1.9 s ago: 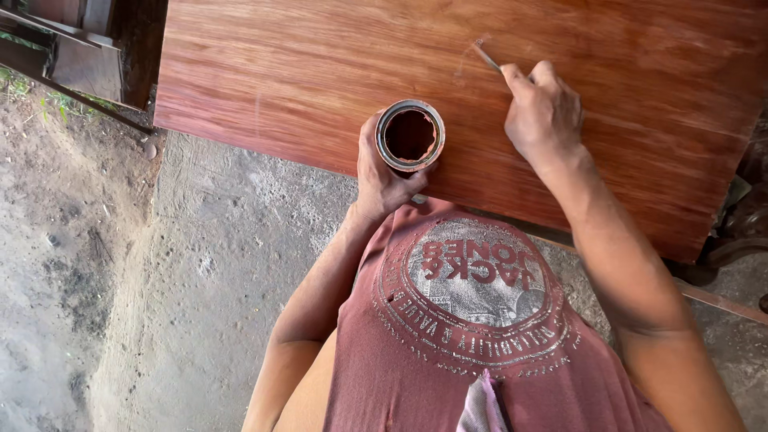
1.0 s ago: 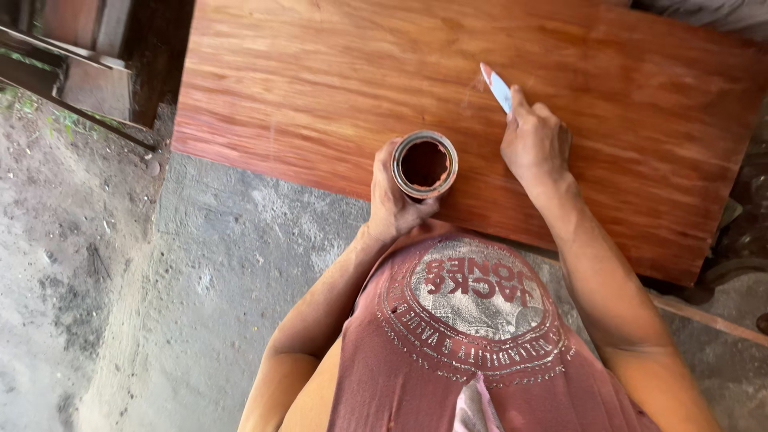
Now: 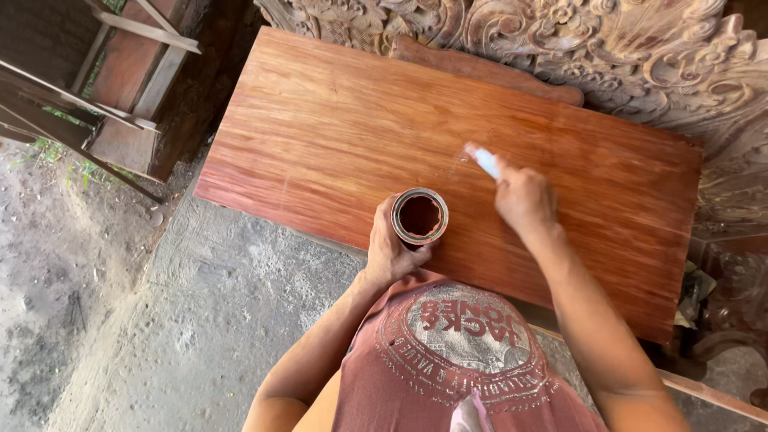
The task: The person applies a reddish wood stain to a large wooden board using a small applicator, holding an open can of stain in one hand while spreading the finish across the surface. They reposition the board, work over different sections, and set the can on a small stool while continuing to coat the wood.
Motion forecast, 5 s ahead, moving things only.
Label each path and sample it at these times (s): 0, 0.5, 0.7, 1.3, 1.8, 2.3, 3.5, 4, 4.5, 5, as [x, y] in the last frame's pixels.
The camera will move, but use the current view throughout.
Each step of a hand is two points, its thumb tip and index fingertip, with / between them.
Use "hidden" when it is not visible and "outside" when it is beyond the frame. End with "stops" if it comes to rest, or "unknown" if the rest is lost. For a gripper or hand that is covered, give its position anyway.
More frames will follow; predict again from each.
open can of reddish stain: [420, 218] [419, 224] [424, 225] [426, 224] [424, 231] [227, 256] [473, 216] stops
small metal applicator knife: [486, 161] [485, 164] [483, 168] [483, 169] [522, 148] [518, 152] [629, 189] [671, 221] [723, 318] [715, 300]
left hand: [430, 241]/[401, 195] [430, 247]/[403, 201] [432, 249]/[404, 201] [435, 250]/[407, 200] [431, 256]/[406, 207] [291, 260]/[172, 257] [236, 128]/[200, 123] [459, 267]/[426, 195] [439, 233]/[421, 178] [538, 268]/[538, 256]
right hand: [498, 181]/[494, 157] [499, 182]/[498, 158] [498, 187]/[499, 160] [495, 191]/[495, 166] [515, 177]/[522, 152] [491, 185]/[508, 169] [644, 201]/[635, 194] [668, 241]/[668, 233] [710, 334]/[718, 327] [702, 313]/[722, 294]

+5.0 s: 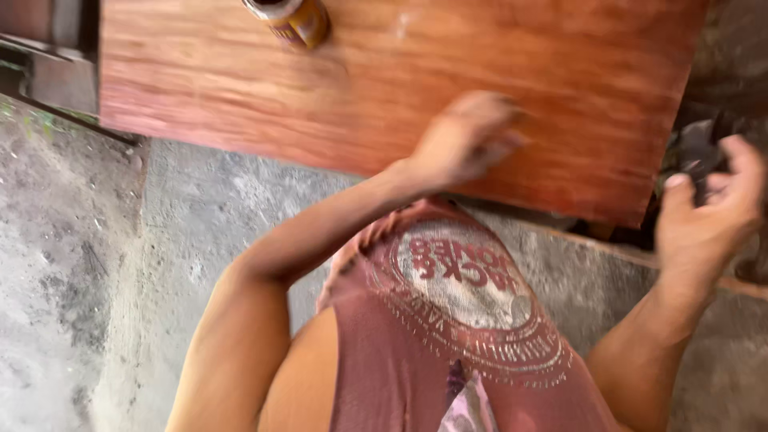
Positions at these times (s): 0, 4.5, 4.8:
open can of reddish stain: [290, 17] hidden outside
small metal applicator knife: [700, 162] [406, 2] [636, 52]
right hand: [683, 180]/[709, 153] [439, 12]/outside [627, 59]/[631, 51]

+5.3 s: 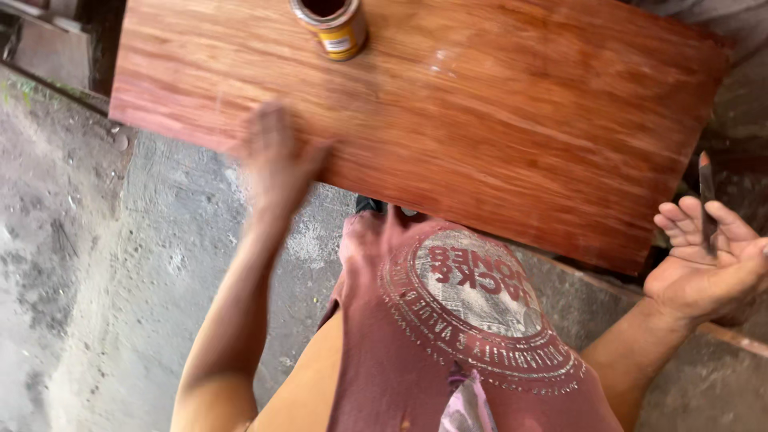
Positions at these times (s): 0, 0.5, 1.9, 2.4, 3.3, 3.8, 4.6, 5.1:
open can of reddish stain: [332, 24] [331, 12] [449, 145] [449, 145] [379, 130] stops
small metal applicator knife: [707, 202] [576, 168] [571, 159] [579, 165] [504, 125] [496, 126] [478, 120] [479, 114]
left hand: [318, 146]/[280, 113] [349, 54]/outside [411, 128]/[408, 74] outside [401, 166]/[366, 104] stops
right hand: [736, 231]/[713, 206] [581, 200]/[584, 185] [589, 185]/[589, 176] [588, 191]/[587, 188] [519, 146]/[512, 125] [514, 152]/[508, 130] [489, 143]/[484, 125] [484, 144]/[478, 125]

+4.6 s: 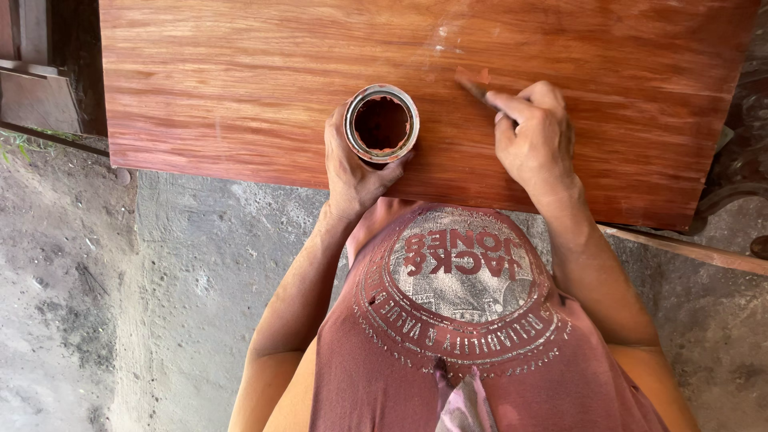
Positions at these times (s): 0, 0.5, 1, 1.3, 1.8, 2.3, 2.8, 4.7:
open can of reddish stain: [382, 125] [380, 125] [379, 124] [371, 124] [431, 132] [479, 143] [481, 143] [493, 144]
small metal applicator knife: [480, 92] [480, 86] [490, 89] [499, 89] [672, 149] [697, 110] [696, 112] hidden
left hand: [408, 156]/[357, 100] [408, 155]/[357, 99] [405, 155]/[352, 101] [396, 154]/[342, 102] [435, 165]/[399, 106] [469, 177]/[444, 109] [473, 177]/[445, 110] [482, 182]/[453, 108]
right hand: [495, 115]/[487, 96] [490, 117]/[481, 98] [497, 117]/[488, 99] [505, 120]/[498, 102] [667, 175]/[677, 159] [688, 142]/[701, 123] [686, 143]/[694, 125] outside

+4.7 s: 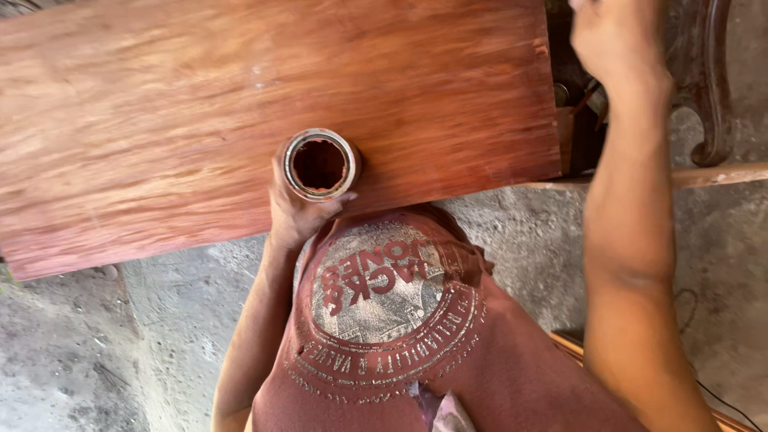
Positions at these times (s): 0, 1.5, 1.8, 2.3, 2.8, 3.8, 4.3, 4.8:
small metal applicator knife: hidden [569, 105] [560, 90] [563, 91] [567, 96] [579, 179] [573, 176] [552, 180]
left hand: [354, 196]/[298, 138] [347, 191]/[293, 148] [349, 192]/[297, 145] [352, 195]/[299, 147] [357, 192]/[302, 143] [350, 192]/[304, 149] [348, 195]/[302, 149] [353, 201]/[312, 151]
right hand: [587, 1]/outside [593, 125]/[584, 111] [582, 106]/[572, 90] [596, 108]/[584, 95] [598, 103]/[583, 97] [600, 190]/[592, 176] [601, 195]/[590, 184] [585, 194]/[569, 179]

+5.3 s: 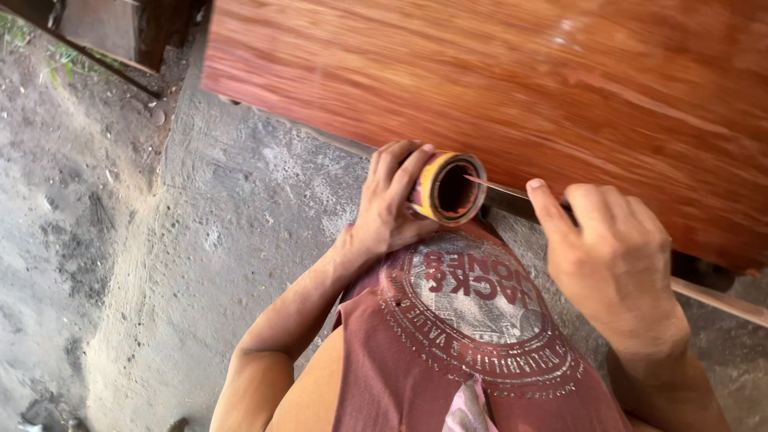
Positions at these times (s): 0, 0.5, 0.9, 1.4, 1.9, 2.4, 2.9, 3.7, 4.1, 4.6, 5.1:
open can of reddish stain: [446, 187] [399, 156] [296, 119] [276, 55] [283, 57] [281, 57] [284, 59] stops
small metal applicator knife: [510, 191] [437, 151] [438, 61] outside outside outside outside outside outside outside outside
large reddish wooden board: [516, 90] [478, 59] [443, 22] outside stops
left hand: [443, 212]/[428, 147] [401, 192]/[368, 116] [329, 144]/[258, 93] [289, 102]/[246, 9] [290, 103]/[251, 7] [289, 95]/[250, 8] [292, 97]/[253, 10] stops
right hand: [555, 212]/[530, 185] [490, 163]/[473, 140] [462, 78]/[453, 54] [382, 1]/outside outside [352, 1]/outside [357, 2]/outside outside outside outside outside

